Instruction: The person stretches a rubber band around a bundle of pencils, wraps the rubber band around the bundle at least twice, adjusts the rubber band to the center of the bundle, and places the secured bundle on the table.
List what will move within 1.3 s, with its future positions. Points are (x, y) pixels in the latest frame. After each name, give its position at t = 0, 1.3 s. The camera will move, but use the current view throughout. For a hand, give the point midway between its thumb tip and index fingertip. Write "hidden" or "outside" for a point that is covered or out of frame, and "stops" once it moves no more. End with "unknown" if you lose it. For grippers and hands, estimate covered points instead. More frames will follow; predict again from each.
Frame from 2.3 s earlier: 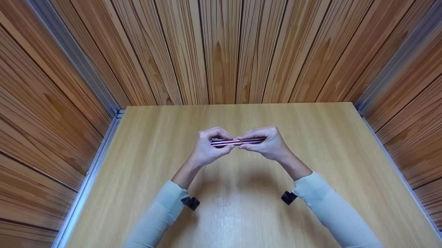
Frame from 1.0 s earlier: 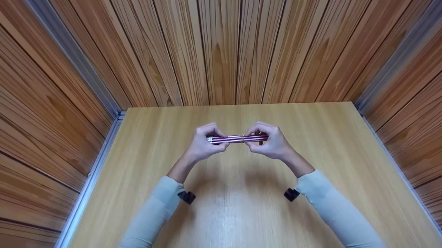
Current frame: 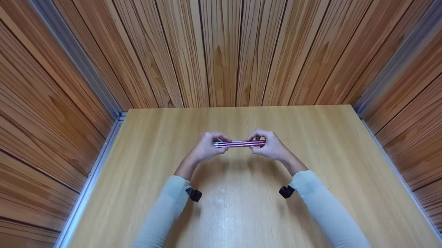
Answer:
bundle of pencils with rubber band: (239, 144) (238, 158)
left hand: (233, 146) (226, 160)
right hand: (252, 146) (253, 159)

